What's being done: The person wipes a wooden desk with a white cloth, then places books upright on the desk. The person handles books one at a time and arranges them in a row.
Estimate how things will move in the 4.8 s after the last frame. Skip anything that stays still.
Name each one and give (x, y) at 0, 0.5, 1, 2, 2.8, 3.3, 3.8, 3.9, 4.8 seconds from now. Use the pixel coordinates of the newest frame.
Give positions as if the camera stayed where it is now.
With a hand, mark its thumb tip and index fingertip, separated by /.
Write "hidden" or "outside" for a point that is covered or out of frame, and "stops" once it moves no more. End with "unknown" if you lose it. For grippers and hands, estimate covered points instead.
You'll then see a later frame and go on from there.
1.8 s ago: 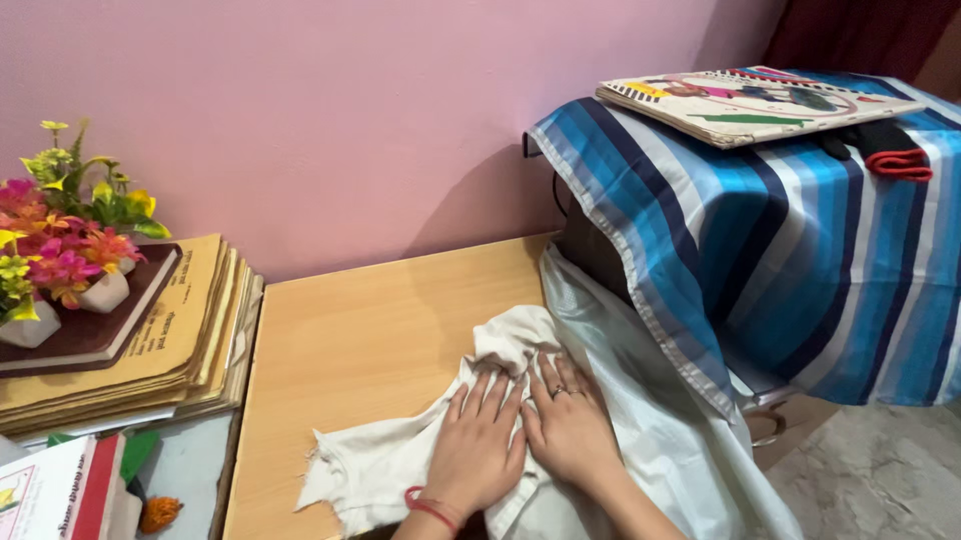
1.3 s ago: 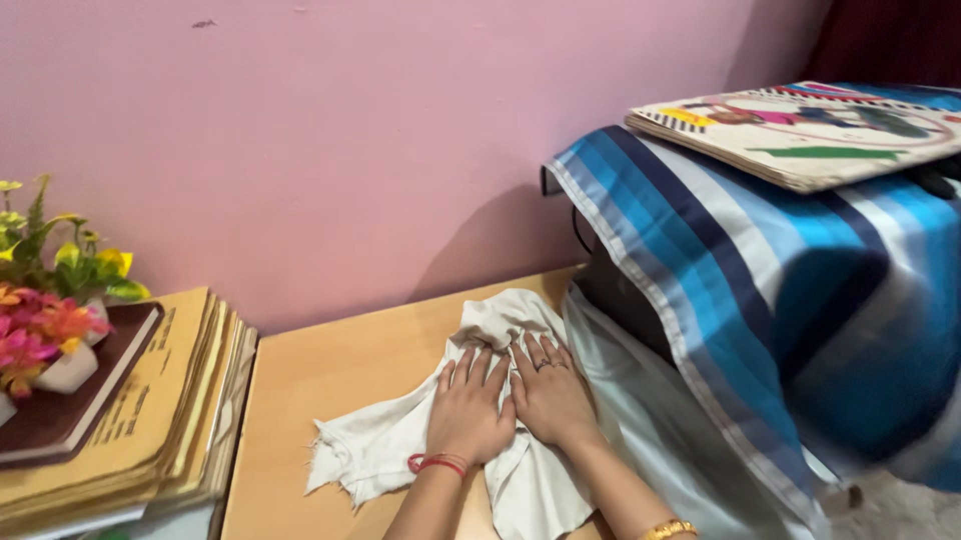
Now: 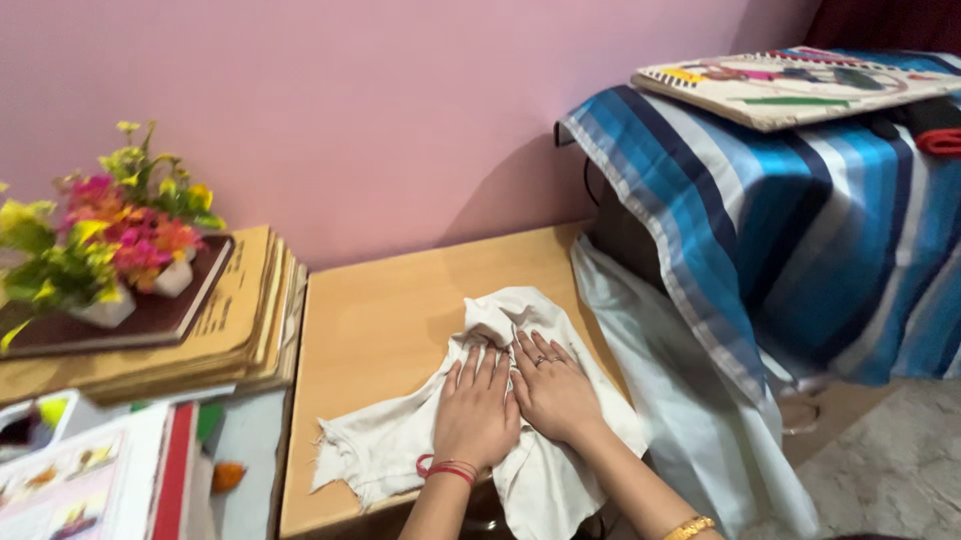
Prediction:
white wiping cloth: (488, 405) (590, 526) outside outside (676, 526) (438, 408) (450, 325) (451, 310) (329, 333)
left hand: (512, 395)/(501, 356) (618, 539)/(619, 518) outside/(783, 536) outside (608, 539)/(611, 477) (448, 422)/(444, 384) (464, 321)/(462, 297) (464, 298)/(465, 276) (322, 318)/(311, 303)
right hand: (516, 376)/(518, 343) (641, 503)/(641, 494) (868, 536)/outside outside (837, 452)/(822, 428) (447, 435)/(436, 384) (464, 306)/(478, 276) (469, 288)/(488, 261) (326, 320)/(317, 296)

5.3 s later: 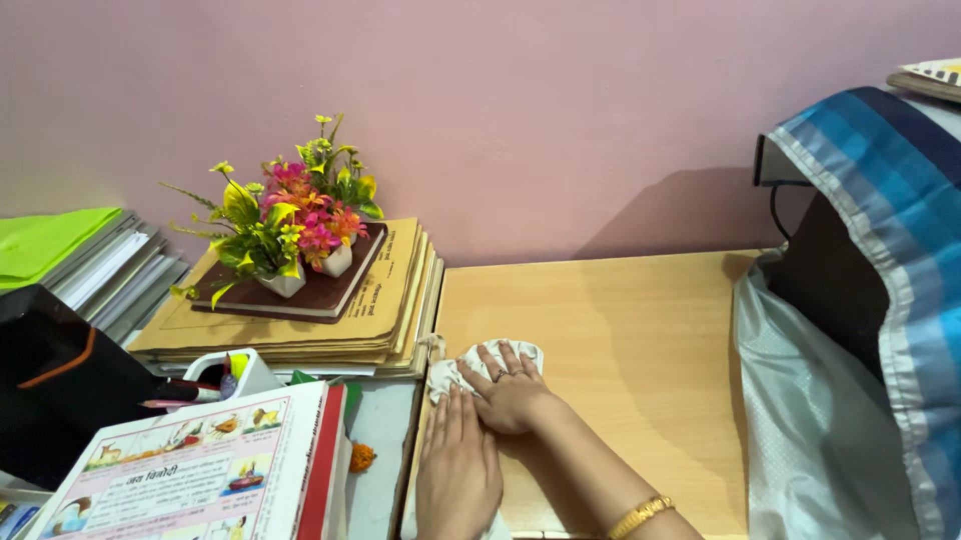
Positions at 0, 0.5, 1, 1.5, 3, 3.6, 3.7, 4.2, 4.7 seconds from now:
white wiping cloth: (473, 402) (477, 326) (478, 321) (533, 410) (564, 480) (427, 324) (421, 314) (466, 342) (391, 342)
pale grey plastic liner sheet: (811, 435) (811, 435) (811, 435) (811, 435) (705, 406) (645, 383) (645, 385) (653, 382) (622, 372)
left hand: (487, 432)/(461, 391) (477, 322)/(462, 297) (475, 316)/(469, 289) (538, 410)/(546, 382) (561, 413)/(558, 400) (462, 300)/(429, 270) (474, 322)/(450, 293) (515, 361)/(491, 333) (425, 285)/(425, 280)
right hand: (468, 396)/(461, 362) (468, 303)/(466, 283) (479, 299)/(479, 278) (552, 388)/(544, 354) (572, 322)/(575, 290) (482, 438)/(491, 376) (476, 426)/(480, 372) (524, 458)/(500, 398) (467, 479)/(475, 393)

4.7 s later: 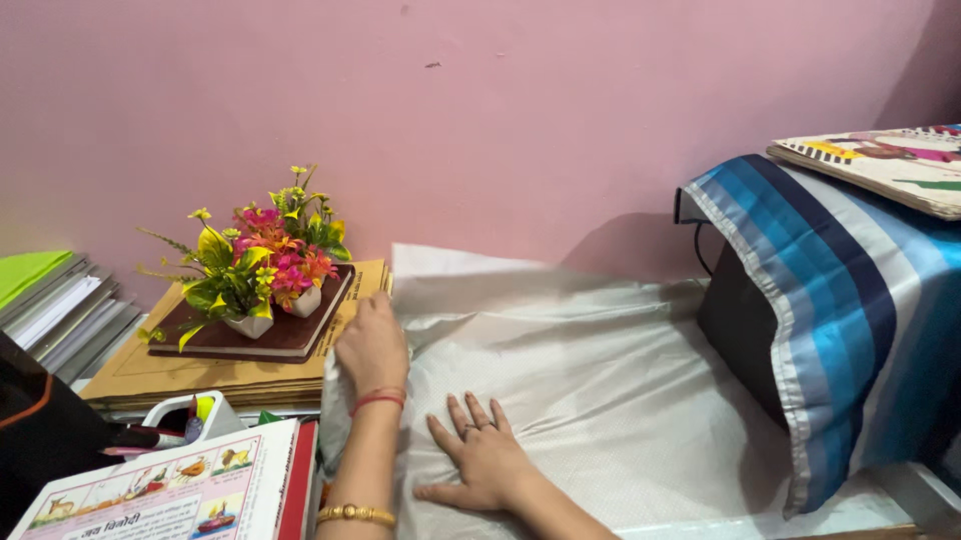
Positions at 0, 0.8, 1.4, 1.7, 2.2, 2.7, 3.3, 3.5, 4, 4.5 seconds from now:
white wiping cloth: (348, 368) (387, 370) (405, 372) (416, 325) (413, 355) (412, 330) (521, 327) (458, 316) (440, 330) (428, 311)
left hand: (383, 312)/(383, 307) (426, 327)/(422, 323) (447, 311)/(435, 316) (469, 365)/(451, 320) (402, 269)/(387, 266) (464, 338)/(462, 316) (609, 342)/(615, 325) (528, 305)/(528, 288) (463, 297)/(454, 281) (447, 307)/(440, 293)
right hand: (422, 498)/(431, 414) (410, 506)/(420, 445) (444, 399)/(436, 396) (442, 400)/(440, 395) (439, 398)/(439, 393) (437, 428)/(432, 393) (417, 428)/(404, 405) (419, 428)/(407, 407) (464, 417)/(457, 406) (480, 403)/(488, 359)

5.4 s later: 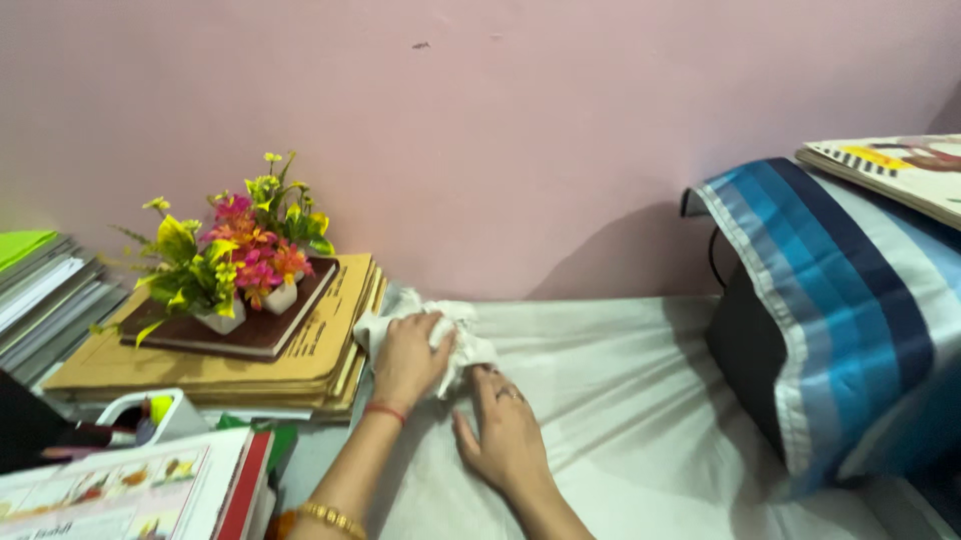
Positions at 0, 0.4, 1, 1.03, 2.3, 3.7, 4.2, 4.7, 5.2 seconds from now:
white wiping cloth: (428, 342) (411, 379) (730, 453) (743, 458) (531, 462) (432, 511) (584, 433) (475, 398) (725, 447)
left hand: (451, 342)/(442, 319) (422, 407)/(426, 398) (544, 493)/(510, 436) (538, 492)/(505, 435) (480, 464)/(471, 427) (419, 464)/(414, 427) (584, 409)/(563, 402) (486, 420)/(478, 411) (725, 469)/(725, 444)
right hand: (458, 416)/(479, 372) (456, 475)/(485, 405) (749, 474)/(715, 433) (755, 486)/(723, 442) (543, 527)/(530, 488) outside (743, 450)/(741, 421) (781, 451)/(769, 419) (785, 449)/(756, 417)

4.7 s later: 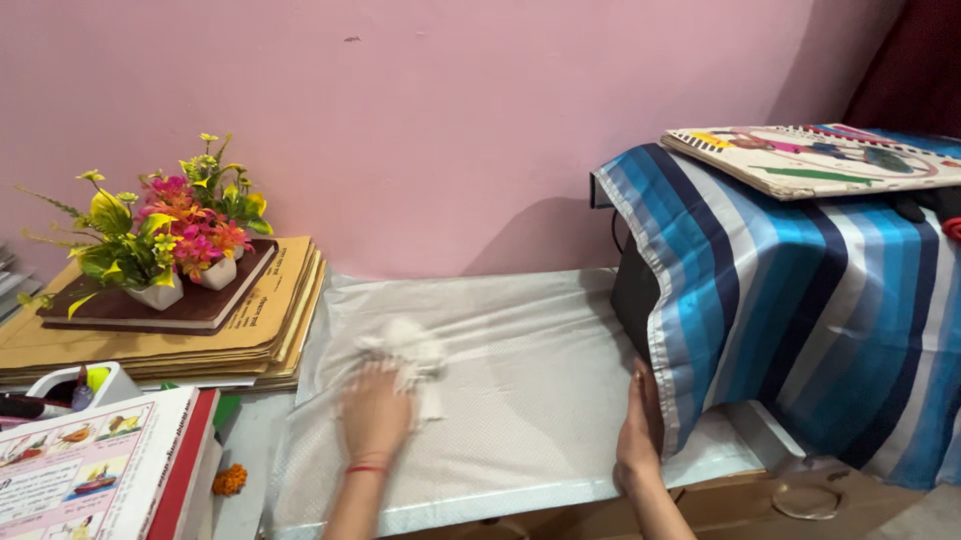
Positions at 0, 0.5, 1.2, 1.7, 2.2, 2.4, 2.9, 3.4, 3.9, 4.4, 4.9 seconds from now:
white wiping cloth: (398, 368) (604, 385) (375, 446) (473, 397) (398, 536) outside outside outside (527, 417) (653, 448) (401, 475)
left hand: (408, 385)/(401, 380) (603, 402)/(604, 383) (388, 461)/(392, 455) (465, 434)/(461, 409) outside/(378, 518) outside/(596, 529) outside outside (512, 380)/(539, 351) (716, 456)/(729, 443) (398, 434)/(409, 418)
right hand: (639, 379)/(634, 359) (646, 381)/(629, 363) (637, 378)/(623, 367) (640, 376)/(625, 363) (584, 445)/(580, 413) outside/(611, 516) outside outside/(735, 537) (658, 456)/(668, 447) (643, 516)/(657, 514) (643, 441)/(652, 453)

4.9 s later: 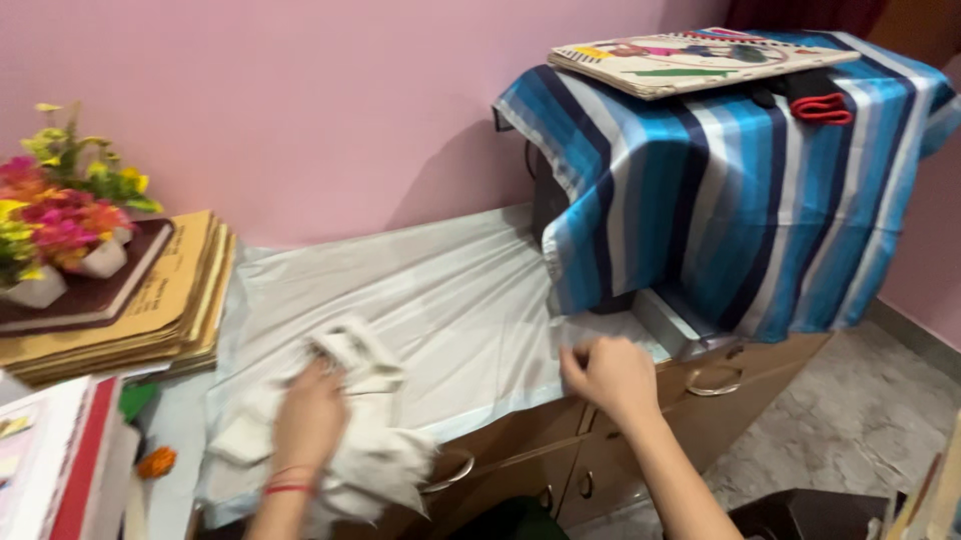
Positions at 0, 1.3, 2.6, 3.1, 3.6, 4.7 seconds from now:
white wiping cloth: (342, 428) (252, 436) (350, 358) (450, 323) (257, 407) (728, 493)
left hand: (333, 391)/(344, 375) (240, 398)/(242, 400) (396, 314)/(372, 312) (511, 286)/(494, 277) (310, 350)/(278, 337) (645, 464)/(630, 447)
right hand: (564, 355)/(574, 365) (596, 288)/(572, 285) (553, 296)/(551, 302) (578, 287)/(571, 283) (573, 288)/(568, 283) (766, 473)/(767, 432)

